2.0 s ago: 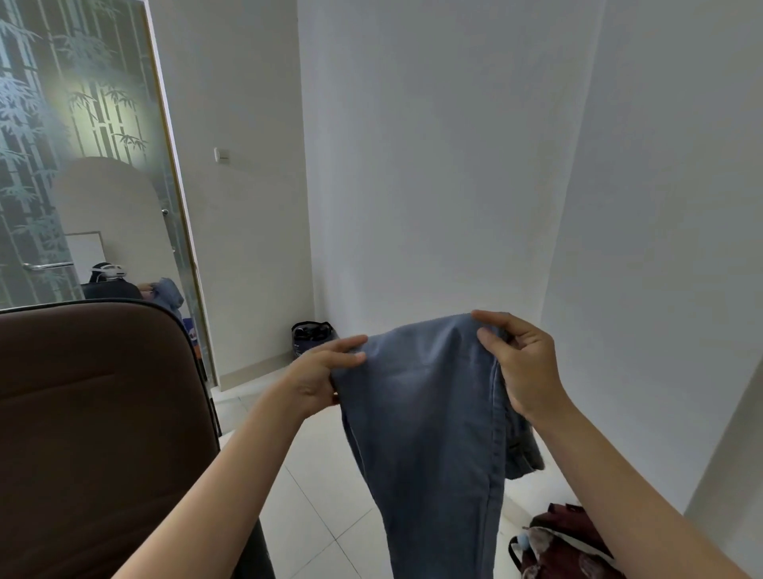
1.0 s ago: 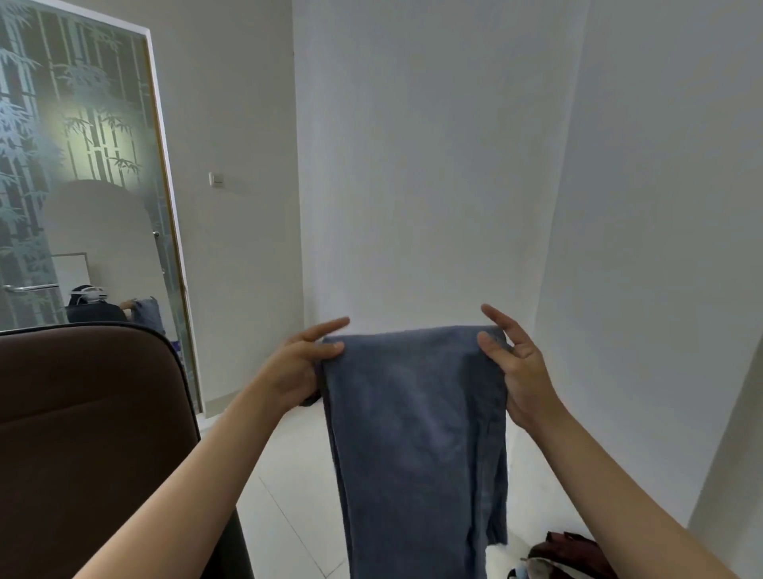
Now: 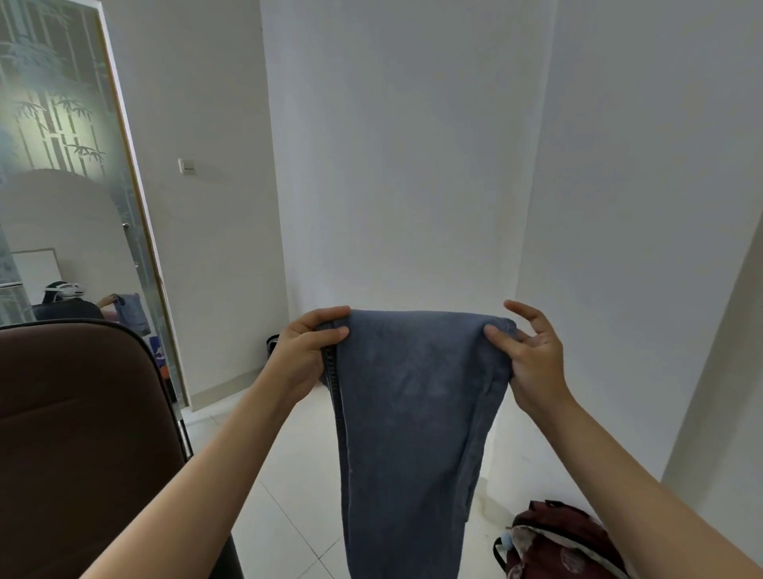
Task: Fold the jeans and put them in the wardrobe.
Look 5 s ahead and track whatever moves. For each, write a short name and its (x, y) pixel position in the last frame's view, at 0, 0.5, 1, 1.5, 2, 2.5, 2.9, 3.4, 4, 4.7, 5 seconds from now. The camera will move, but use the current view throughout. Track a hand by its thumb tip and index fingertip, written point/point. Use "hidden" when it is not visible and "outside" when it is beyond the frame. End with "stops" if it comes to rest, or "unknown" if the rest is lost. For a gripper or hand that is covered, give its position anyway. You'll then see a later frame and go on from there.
blue jeans: (411, 412) (417, 429) (417, 421) (420, 432) (413, 421) (404, 420) (404, 431) (414, 416) (427, 410) (469, 372) (475, 380)
left hand: (347, 333)/(351, 312) (351, 354)/(352, 319) (370, 341)/(374, 308) (380, 338)/(389, 311) (374, 297)/(374, 281) (374, 311)/(384, 295) (365, 300)/(374, 290) (373, 320)/(376, 300) (368, 309)/(381, 294) (376, 326)/(353, 294) (394, 358)/(398, 329)
right hand: (488, 326)/(503, 300) (466, 343)/(466, 329) (483, 334)/(494, 294) (483, 332)/(479, 310) (474, 340)/(475, 305) (476, 352)/(480, 326) (470, 355)/(474, 332) (478, 346)/(487, 328) (500, 326)/(490, 318) (495, 251)/(487, 242) (505, 261)/(500, 254)

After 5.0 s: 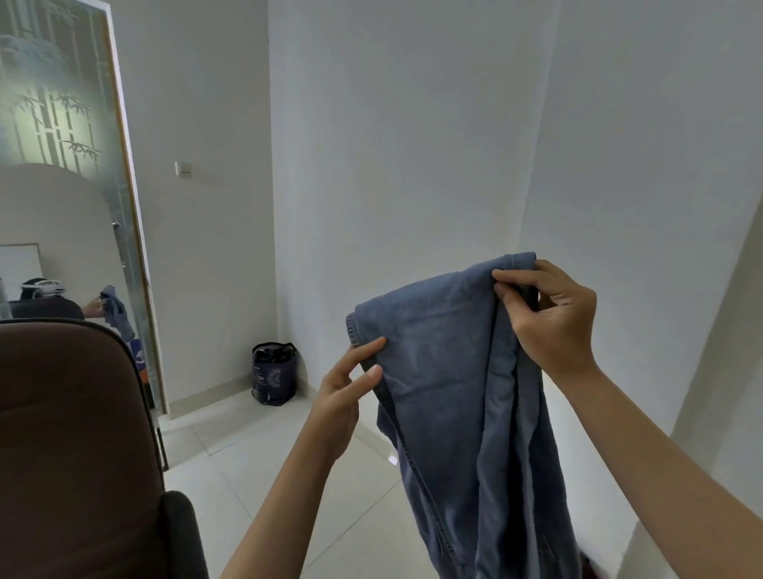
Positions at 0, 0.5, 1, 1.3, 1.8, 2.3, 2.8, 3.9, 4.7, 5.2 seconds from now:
blue jeans: (465, 400) (471, 420) (460, 418) (448, 391) (449, 388) (453, 401) (490, 430) (482, 514) (480, 528) (480, 568)
left hand: (385, 374)/(390, 344) (409, 373)/(409, 356) (415, 350)/(420, 319) (414, 310)/(432, 278) (416, 284)/(436, 250) (396, 281)/(408, 249) (401, 345)/(415, 316) (392, 451)/(410, 401) (386, 455)/(357, 424) (384, 481)/(377, 447)
right hand: (499, 282)/(494, 275) (519, 304)/(519, 295) (558, 322)/(562, 313) (567, 316)/(583, 313) (502, 435)/(532, 377) (508, 413)/(490, 409) (541, 374)/(531, 358) (551, 423)/(545, 403) (540, 437)/(542, 424) (555, 473)/(557, 460)

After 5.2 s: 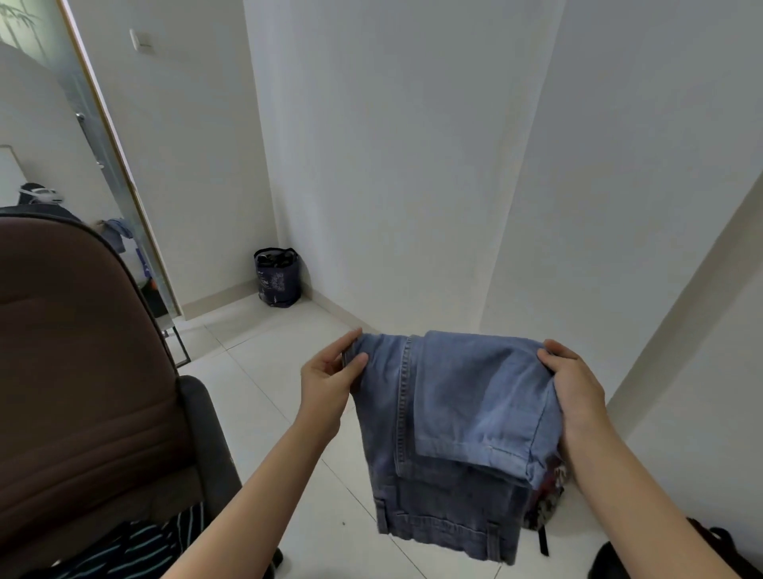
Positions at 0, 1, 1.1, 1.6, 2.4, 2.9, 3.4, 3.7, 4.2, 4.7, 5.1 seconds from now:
blue jeans: (453, 430) (409, 454) (412, 442) (423, 472) (385, 489) (368, 500) outside outside hidden hidden hidden
left hand: (367, 360)/(360, 331) (344, 404)/(342, 375) (344, 404)/(335, 377) (352, 427)/(342, 375) (306, 447)/(313, 427) (311, 430)/(326, 392) (315, 548)/(328, 509) outside unknown
right hand: (535, 352)/(539, 341) (487, 410)/(492, 375) (486, 388)/(496, 349) (474, 429)/(490, 360) (466, 445)/(455, 438) (428, 524)/(456, 465) outside unknown

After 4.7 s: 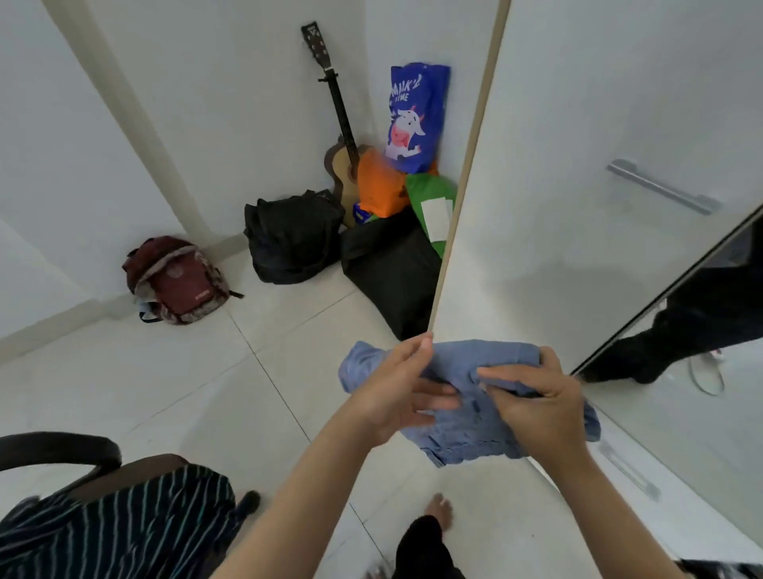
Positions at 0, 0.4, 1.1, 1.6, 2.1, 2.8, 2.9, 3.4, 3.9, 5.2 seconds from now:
blue jeans: (465, 392) (598, 532) outside outside outside outside outside outside hidden outside
left hand: (432, 340)/(440, 345) (561, 444)/(564, 474) outside outside outside outside outside outside outside outside
right hand: (484, 384)/(479, 365) (600, 523)/(618, 510) outside outside outside outside outside outside unknown

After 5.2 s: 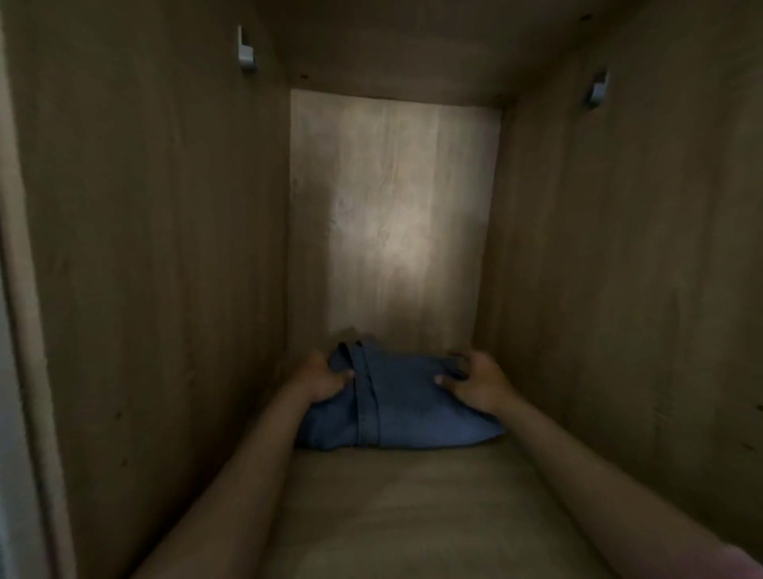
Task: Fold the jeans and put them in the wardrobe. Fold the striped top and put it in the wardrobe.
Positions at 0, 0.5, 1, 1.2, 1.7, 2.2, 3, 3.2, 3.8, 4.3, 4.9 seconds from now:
blue jeans: (396, 400) (397, 403) (388, 378) (399, 383) (399, 383) hidden hidden hidden hidden hidden hidden
left hand: (354, 371)/(342, 367) (396, 406)/(383, 380) (387, 381)/(371, 391) (372, 412)/(360, 401) outside unknown
right hand: (431, 377)/(445, 359) (420, 396)/(426, 383) (424, 376)/(432, 382) (433, 396)/(441, 383) outside unknown

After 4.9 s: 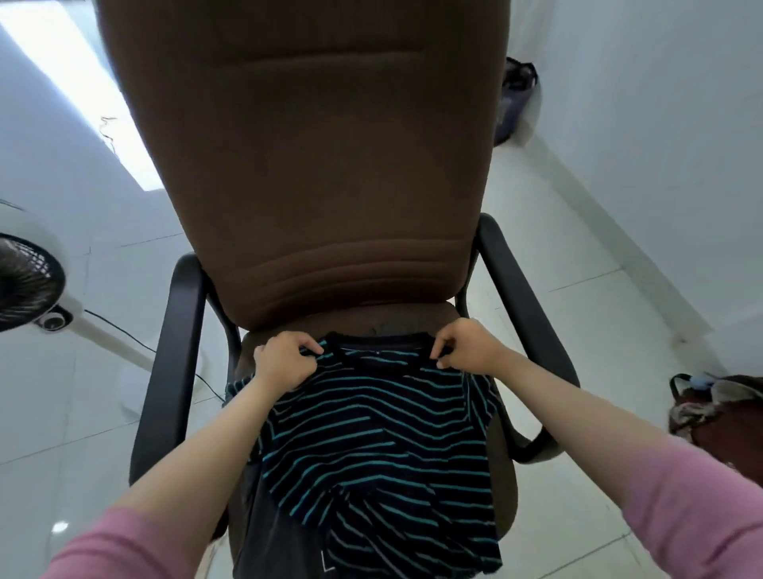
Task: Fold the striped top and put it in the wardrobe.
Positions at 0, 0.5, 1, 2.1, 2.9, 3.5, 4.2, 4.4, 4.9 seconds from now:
black top with teal stripes: (381, 451) outside hidden hidden hidden hidden hidden hidden hidden
left hand: (311, 359)/(325, 353) (281, 501)/(317, 489) unknown
right hand: (438, 365)/(433, 358) (592, 498)/(609, 487) unknown

